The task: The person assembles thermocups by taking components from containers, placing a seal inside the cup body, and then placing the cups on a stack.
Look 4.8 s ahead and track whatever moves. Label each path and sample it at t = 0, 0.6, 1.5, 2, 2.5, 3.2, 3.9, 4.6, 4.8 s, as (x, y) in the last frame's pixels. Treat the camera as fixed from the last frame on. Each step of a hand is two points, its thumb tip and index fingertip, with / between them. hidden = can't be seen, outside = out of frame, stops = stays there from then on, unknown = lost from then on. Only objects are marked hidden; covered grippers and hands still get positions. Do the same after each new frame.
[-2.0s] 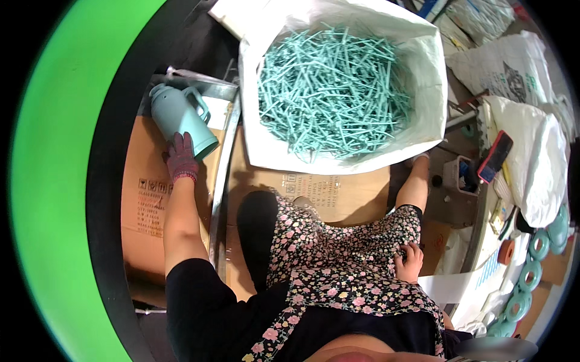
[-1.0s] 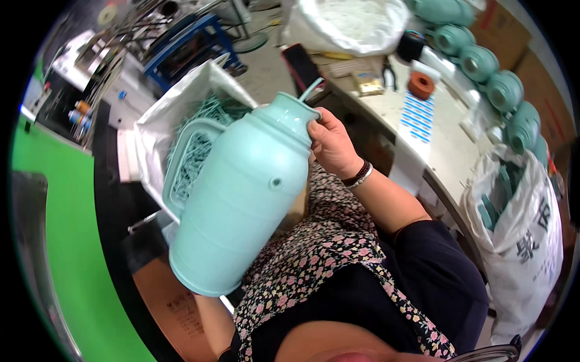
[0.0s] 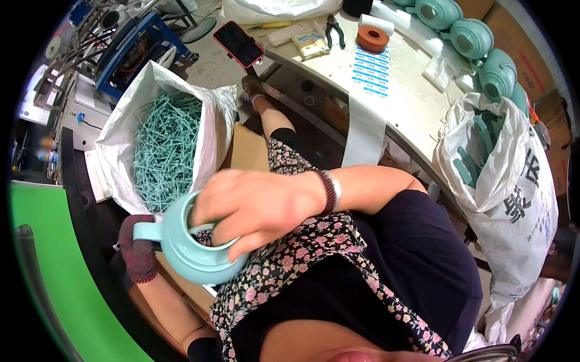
teal thermos body: (201, 240) (229, 212) (77, 137) (216, 144) (213, 150) (257, 161) (270, 149) (314, 163) (336, 171)
white seal ring: hidden hidden hidden hidden hidden hidden (258, 113) (312, 157) (330, 150)
blue and white sticker: hidden hidden (373, 87) (229, 102) (218, 129) hidden hidden hidden hidden
thin teal plastic sprue: (203, 227) (315, 205) hidden hidden hidden hidden hidden hidden hidden
left hand: (146, 232)/(147, 220) (232, 244)/(218, 221) (61, 181)/(52, 172) (281, 207)/(281, 202) (288, 206)/(285, 204) (235, 216)/(217, 189) (271, 167)/(251, 107) (319, 205)/(299, 169) (334, 214)/(332, 184)
right hand: (231, 249)/(231, 225) (284, 188)/(284, 181) (373, 92)/(374, 88) (238, 98)/(222, 66) (219, 134)/(208, 92) (281, 8)/(279, 5) (294, 117)/(287, 116) (359, 163)/(340, 157) (381, 180)/(373, 175)

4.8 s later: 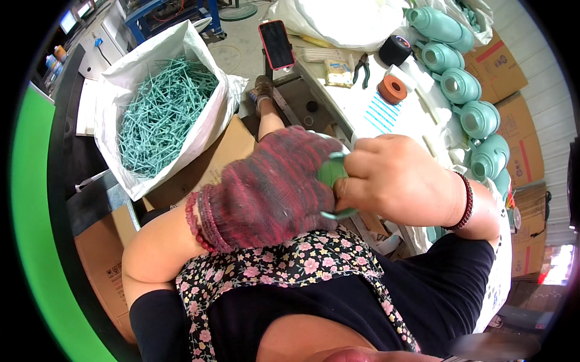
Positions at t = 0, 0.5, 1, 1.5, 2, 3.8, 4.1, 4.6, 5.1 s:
teal thermos body: (333, 181) (349, 193) (274, 160) (251, 152) (256, 157) (287, 149) (292, 155) (281, 152) (287, 139)
teal arched carrying handle: hidden hidden hidden (454, 177) (426, 177) (278, 40) (284, 50) (282, 44) (250, 26)
white seal ring: (335, 163) (350, 185) hidden hidden hidden hidden hidden hidden hidden
left hand: (321, 213)/(327, 189) (325, 228)/(342, 209) (259, 123)/(257, 116) (223, 115)/(226, 107) (228, 125)/(228, 102) (236, 111)/(246, 91) (254, 116)/(268, 94) (267, 102)/(264, 88) (225, 83)/(236, 69)
right hand: (365, 199)/(360, 194) (380, 221)/(377, 209) (374, 122)/(377, 117) (455, 187)/(459, 184) (437, 190)/(436, 186) (314, 86)/(308, 80) (331, 103)/(327, 102) (340, 96)/(330, 98) (280, 124)/(304, 61)

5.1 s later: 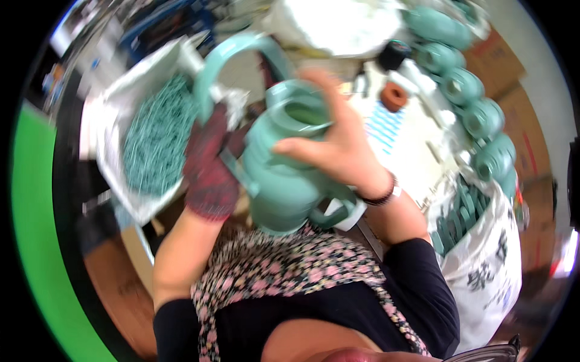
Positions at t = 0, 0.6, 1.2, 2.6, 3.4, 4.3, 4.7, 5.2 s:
teal thermos body: (288, 163) (287, 135) (485, 54) (472, 57) stops
teal arched carrying handle: (240, 43) (225, 136) (496, 44) hidden hidden hidden hidden hidden
left hand: (217, 109)/(229, 90) (170, 150)/(176, 133) (198, 237)/(189, 234) (162, 249)/(155, 259) (245, 265)/(254, 221) (280, 218)/(289, 206) (286, 224)/(290, 210) (270, 206)/(271, 187)
right hand: (279, 151)/(301, 79) (376, 94)/(367, 92) (469, 48)/(477, 71) (270, 153)/(271, 150) (260, 140)/(262, 139) (192, 150)/(192, 153) (232, 116)/(228, 118) (208, 133)/(205, 136)

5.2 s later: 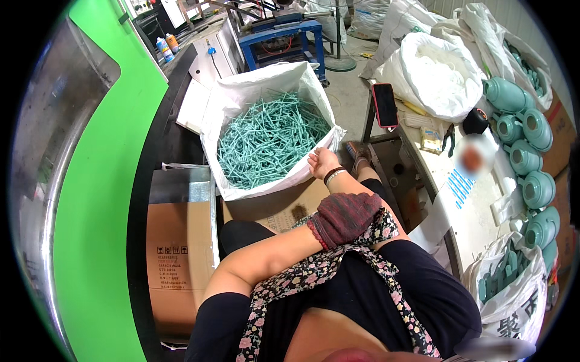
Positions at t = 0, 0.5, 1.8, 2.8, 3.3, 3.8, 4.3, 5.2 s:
teal thermos body: hidden (158, 235) (152, 287) (254, 182) (255, 196) (332, 188) (344, 183) (333, 148)
thin teal plastic sprue: hidden hidden hidden (328, 166) (297, 186) (346, 222) (352, 215) hidden
left hand: (368, 215)/(375, 199) (369, 224)/(378, 210) (142, 295)/(145, 295) (230, 219)/(217, 185) (228, 200)/(239, 195) (259, 220)/(255, 190) (277, 200)/(275, 177) (330, 215)/(330, 214)
right hand: (316, 149)/(312, 150) (331, 148)/(327, 148) (323, 237)/(323, 237) (308, 203)/(311, 174) (287, 218)/(294, 204) (339, 205)/(336, 192) (374, 212)/(370, 208) (405, 158)/(414, 131)

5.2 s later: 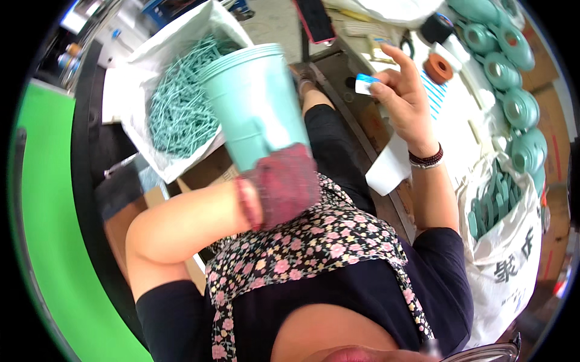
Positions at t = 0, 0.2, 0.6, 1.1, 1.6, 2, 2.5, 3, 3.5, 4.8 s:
teal thermos body: (256, 109) (269, 112) (255, 112) (184, 114) (227, 138) (257, 189) (246, 206) (293, 188) (282, 181) (328, 135)
white seal ring: hidden hidden hidden hidden outside (226, 129) (276, 156) (295, 190) (332, 213) hidden
blue and white sticker: (366, 84) (292, 90) (274, 95) hidden hidden hidden hidden hidden hidden hidden
left hand: (287, 181)/(287, 178) (317, 195)/(315, 187) (322, 192)/(321, 183) (137, 169)/(128, 155) (183, 185)/(163, 170) (228, 239)/(210, 214) (272, 248)/(243, 172) (295, 228)/(272, 193) (313, 234)/(341, 195) (270, 110)/(262, 68)
right hand: (373, 87)/(380, 48) (301, 86)/(297, 51) (268, 105)/(276, 58) outside outside (239, 128)/(235, 131) (317, 139)/(288, 98) (327, 211)/(319, 202) (357, 231)/(357, 222) (488, 176)/(491, 170)

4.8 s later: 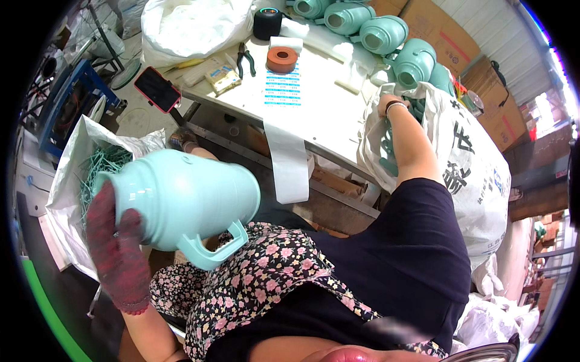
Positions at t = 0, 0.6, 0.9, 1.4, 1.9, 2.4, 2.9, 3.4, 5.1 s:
teal thermos body: (181, 201) (188, 203) (184, 208) (195, 203) (197, 200) (202, 203) (205, 175) (184, 195) (389, 1)
teal arched carrying handle: hidden (300, 74) (154, 64) (106, 98) (105, 90) (125, 94) (142, 80) (87, 128) outside
left hand: (128, 214)/(108, 186) (161, 215)/(145, 187) (164, 226)/(151, 200) (173, 207)/(174, 180) (184, 192)/(182, 165) (189, 216)/(185, 188) (141, 160)/(148, 156) (129, 174)/(123, 156) (187, 245)/(180, 238)
right hand: (385, 111)/(385, 104) (299, 30)/(301, 27) (177, 80)/(188, 91) (133, 111)/(144, 94) (133, 104)/(149, 94) (171, 134)/(167, 125) (200, 99)/(209, 74) (200, 204)/(184, 106) outside/(397, 15)

